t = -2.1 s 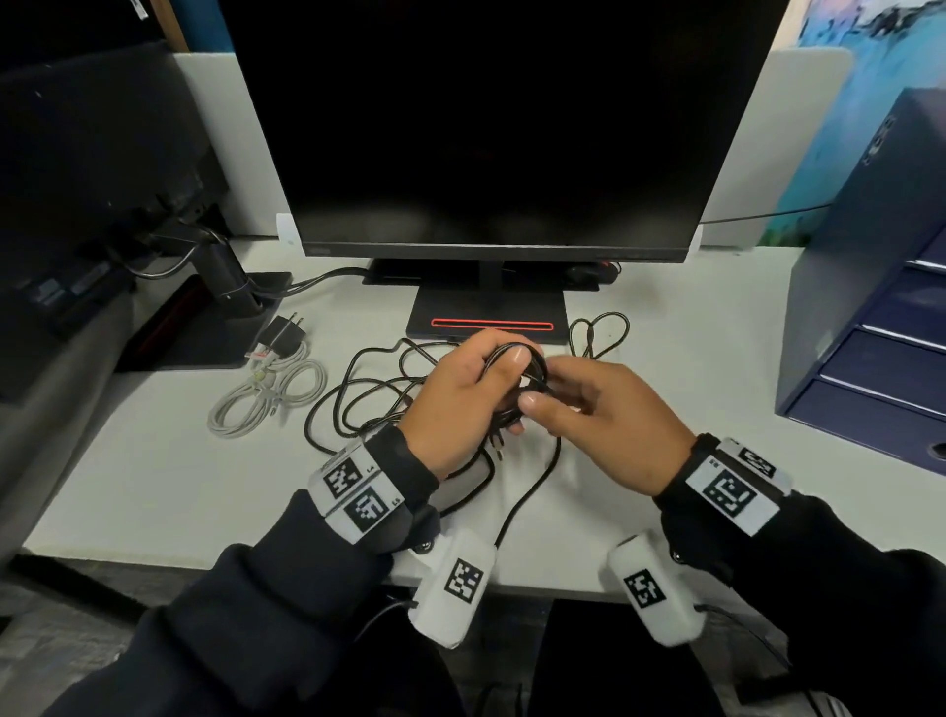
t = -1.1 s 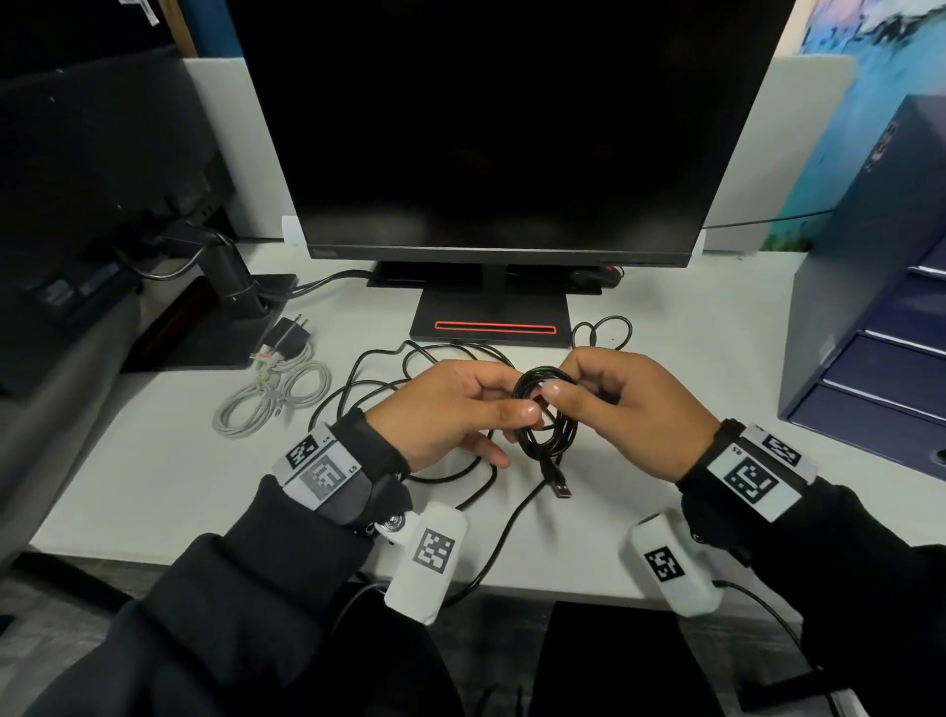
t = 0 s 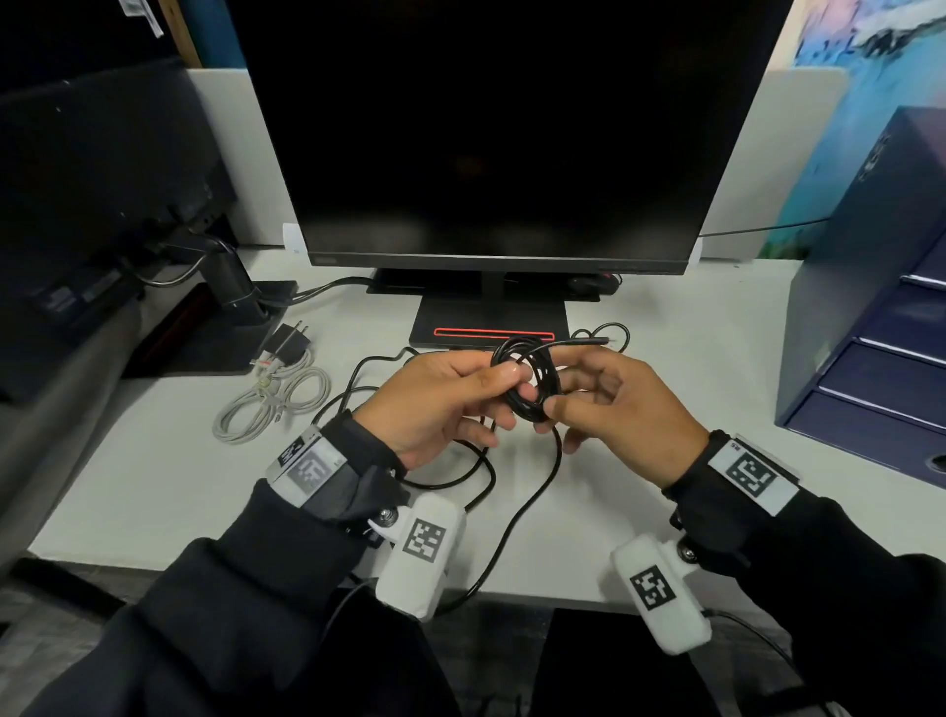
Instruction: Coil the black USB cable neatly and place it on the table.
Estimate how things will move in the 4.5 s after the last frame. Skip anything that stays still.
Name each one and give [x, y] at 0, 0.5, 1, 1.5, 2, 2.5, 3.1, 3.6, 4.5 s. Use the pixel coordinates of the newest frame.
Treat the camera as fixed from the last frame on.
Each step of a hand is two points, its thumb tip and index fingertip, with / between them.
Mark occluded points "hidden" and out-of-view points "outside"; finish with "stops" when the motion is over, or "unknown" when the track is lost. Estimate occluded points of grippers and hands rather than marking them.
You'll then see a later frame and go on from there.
black USB cable: [526, 378] [499, 348] [525, 373] [533, 375] [534, 379] [546, 388] [535, 377] [508, 360] [538, 378]
left hand: [515, 368]/[529, 378] [483, 340]/[498, 349] [509, 363]/[526, 376] [518, 364]/[538, 377] [522, 367]/[539, 379] [530, 377]/[550, 385] [515, 362]/[537, 371] [492, 346]/[500, 369] [524, 370]/[530, 371]
right hand: [544, 403]/[536, 361] [553, 379]/[551, 351] [564, 360]/[561, 325] [555, 376]/[545, 353] [550, 381]/[560, 356] [554, 382]/[545, 358] [553, 378]/[546, 365] [575, 357]/[575, 372] [549, 389]/[551, 399]

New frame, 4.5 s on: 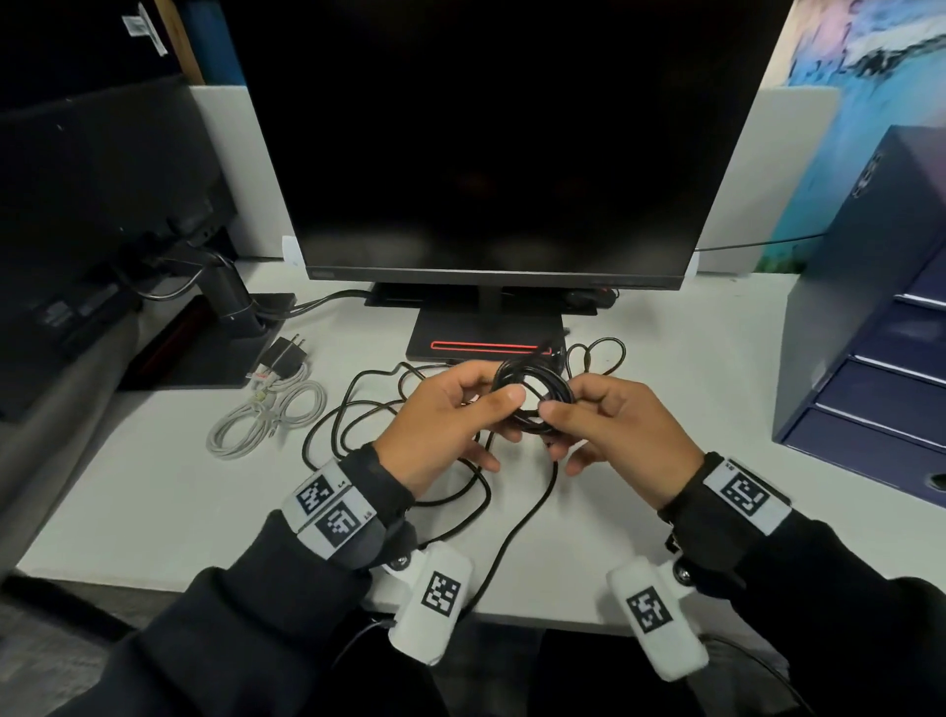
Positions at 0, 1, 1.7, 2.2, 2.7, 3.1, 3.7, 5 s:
black USB cable: [532, 395] [535, 399] [528, 426] [528, 414] [534, 416] [532, 420] [531, 412] [537, 400]
left hand: [518, 388]/[525, 388] [516, 390]/[531, 397] [529, 394]/[526, 419] [512, 383]/[529, 399] [525, 395]/[538, 389] [519, 407]/[533, 382] [521, 407]/[533, 401] [519, 405]/[519, 388]
right hand: [543, 406]/[545, 416] [550, 402]/[529, 408] [575, 364]/[560, 358] [525, 407]/[520, 374] [536, 412]/[529, 395] [538, 414]/[552, 380] [545, 406]/[573, 409] [541, 410]/[553, 392]

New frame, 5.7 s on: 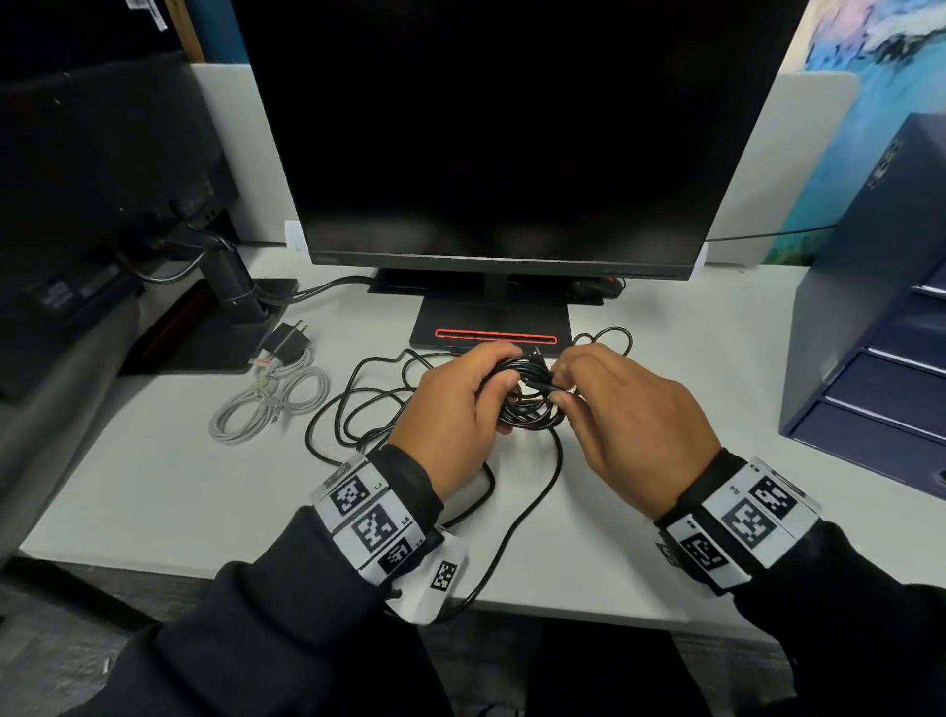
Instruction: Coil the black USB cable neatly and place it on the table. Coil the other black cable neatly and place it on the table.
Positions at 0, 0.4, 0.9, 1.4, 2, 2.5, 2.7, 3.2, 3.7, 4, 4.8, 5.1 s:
black USB cable: [529, 392] [530, 410] [508, 380] [519, 399] [394, 355] [212, 352] [192, 365] [198, 400] stops
thick black HDMI cable: [377, 399] [377, 399] [377, 399] [377, 399] [377, 399] [377, 399] [377, 399] [377, 399] [377, 399] [377, 399] [377, 399] [479, 395]
left hand: [509, 371]/[526, 358] [526, 391]/[544, 373] [492, 359]/[504, 348] [508, 376]/[519, 366] [372, 353]/[367, 334] [204, 351]/[186, 354] [184, 362]/[174, 377] [194, 381]/[170, 410] [214, 322]/[213, 344] [386, 330]/[375, 343] [465, 346]/[462, 354] [452, 433]/[442, 413]
right hand: [562, 396]/[566, 394] [556, 399]/[554, 402] [570, 390]/[575, 394] [545, 392]/[543, 360] [425, 346]/[420, 326] [243, 336]/[246, 326] [210, 342]/[215, 342] [182, 371]/[219, 371] [284, 314]/[307, 320] [438, 346]/[451, 354] [578, 383]/[567, 380] [577, 386]/[568, 383]

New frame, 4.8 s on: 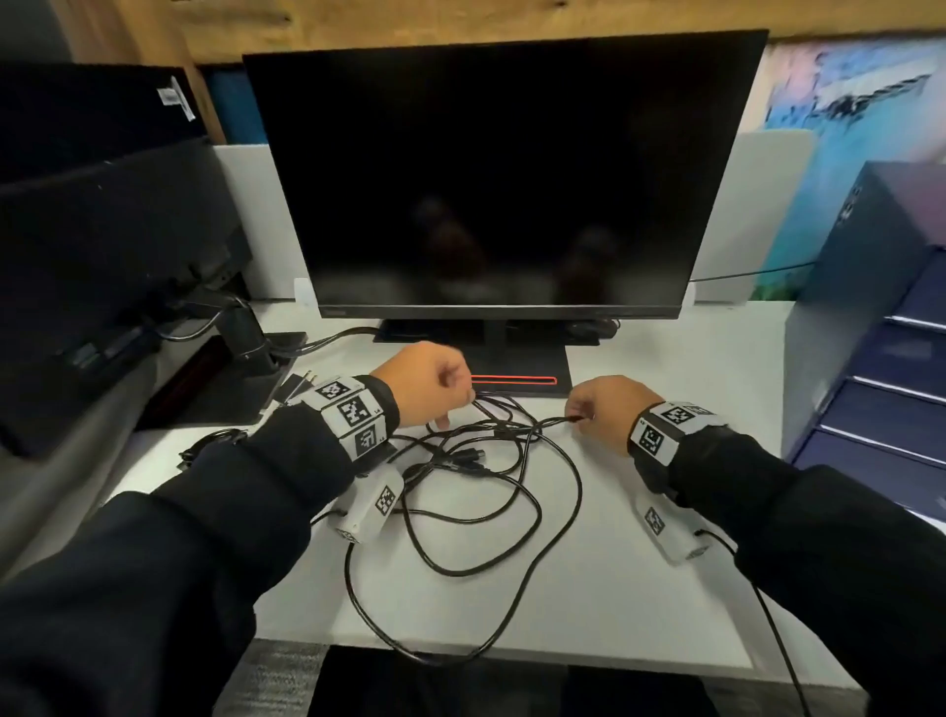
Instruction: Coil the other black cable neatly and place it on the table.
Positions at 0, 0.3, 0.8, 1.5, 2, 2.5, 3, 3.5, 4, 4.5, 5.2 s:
thick black HDMI cable: [488, 436] [483, 435] [486, 425] [491, 351] [539, 221] [470, 392] [439, 320] [478, 340] [503, 284] [503, 371] [485, 429]
left hand: [468, 389]/[465, 397] [458, 475]/[448, 456] [471, 371]/[456, 376] [482, 280]/[489, 313] [478, 323]/[461, 357] [338, 240]/[351, 292] [432, 287]/[460, 255] [485, 295]/[489, 282] [485, 315]/[492, 337] [465, 353]/[469, 369] [464, 386]/[467, 371]
right hand: [579, 422]/[569, 419] [579, 424]/[570, 422] [514, 335]/[517, 351] [504, 279]/[490, 288] [570, 204]/[563, 210] [625, 346]/[625, 356] [458, 349]/[457, 343] [488, 317]/[489, 328] [563, 265]/[551, 284] [540, 380]/[522, 378] [509, 499]/[524, 504]

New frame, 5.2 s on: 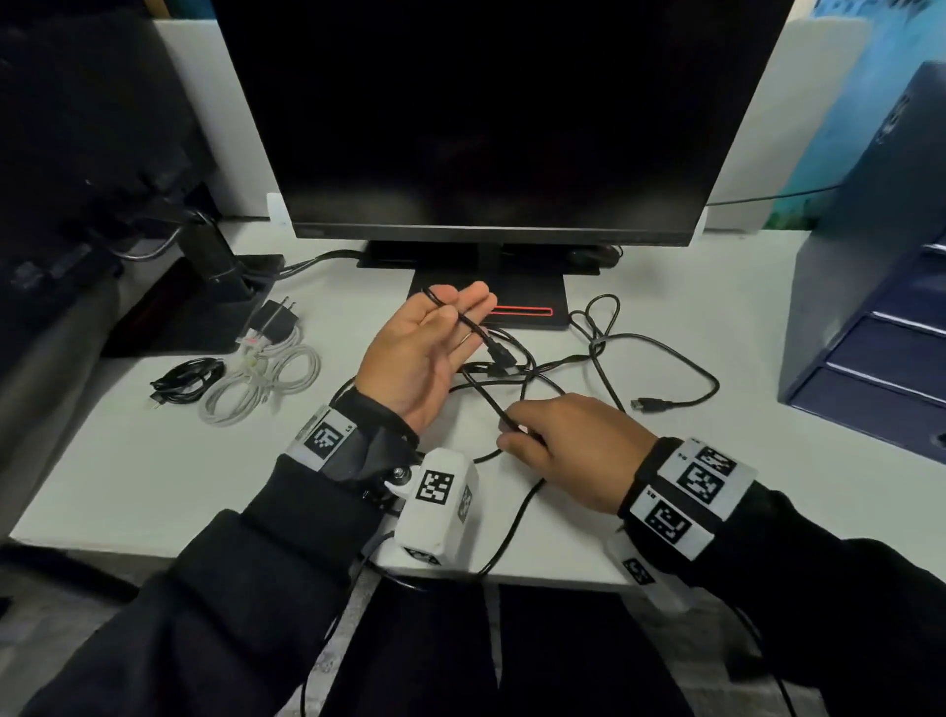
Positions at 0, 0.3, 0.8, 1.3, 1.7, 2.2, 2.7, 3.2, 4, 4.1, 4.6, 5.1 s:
thick black HDMI cable: [476, 362] [475, 378] [525, 360] [538, 361] [514, 341] [482, 331] [467, 337] [525, 371] [437, 323] [430, 324] [425, 335] [402, 357]
left hand: [454, 315]/[457, 299] [473, 339]/[488, 335] [519, 346]/[541, 385] [539, 370]/[569, 394] [506, 308]/[533, 293] [446, 281]/[460, 257] [443, 293]/[460, 278] [526, 351]/[555, 391] [405, 252]/[420, 242] [396, 250]/[411, 240] [365, 278]/[379, 260] [340, 290]/[345, 280]
right hand: [500, 434]/[514, 439] [505, 410]/[509, 420] [563, 320]/[570, 319] [579, 295]/[587, 290] [549, 344]/[514, 321] [509, 412]/[524, 425] [513, 404]/[533, 418] [553, 335]/[551, 340] [482, 454]/[446, 424] [487, 463]/[444, 464] [499, 424]/[479, 445] [498, 430]/[457, 420]

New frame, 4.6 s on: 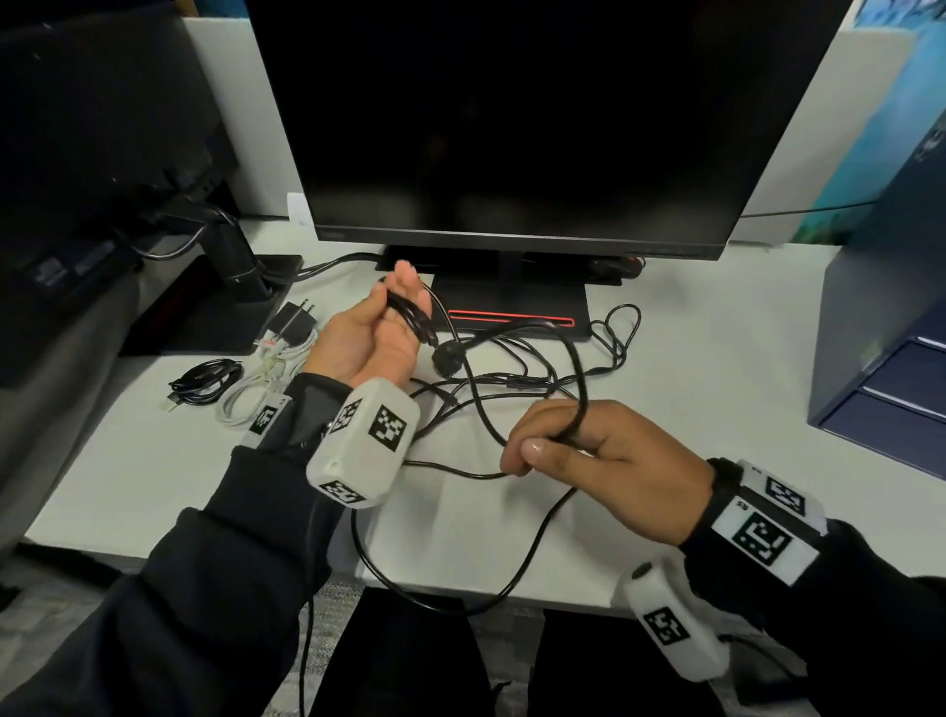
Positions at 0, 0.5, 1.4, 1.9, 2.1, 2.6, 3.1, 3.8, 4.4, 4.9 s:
thick black HDMI cable: [451, 347] [426, 368] [574, 357] [557, 363] [550, 378] [534, 365] [505, 296] [514, 256] [534, 295] [555, 280]
left hand: [389, 285]/[405, 268] [362, 297]/[369, 287] [557, 365]/[567, 406] [548, 362]/[550, 399] [546, 360]/[547, 395] [523, 331]/[526, 365] [489, 251]/[497, 270] [506, 189]/[525, 196] [546, 260]/[549, 315] [562, 255]/[544, 304]
right hand: [527, 443]/[506, 465] [524, 449]/[483, 437] [657, 288]/[623, 285] [596, 345]/[575, 323] [605, 346]/[572, 331] [626, 332]/[627, 325] [567, 324]/[535, 292] [518, 360]/[522, 350] [575, 268]/[559, 263] [603, 249]/[570, 236]

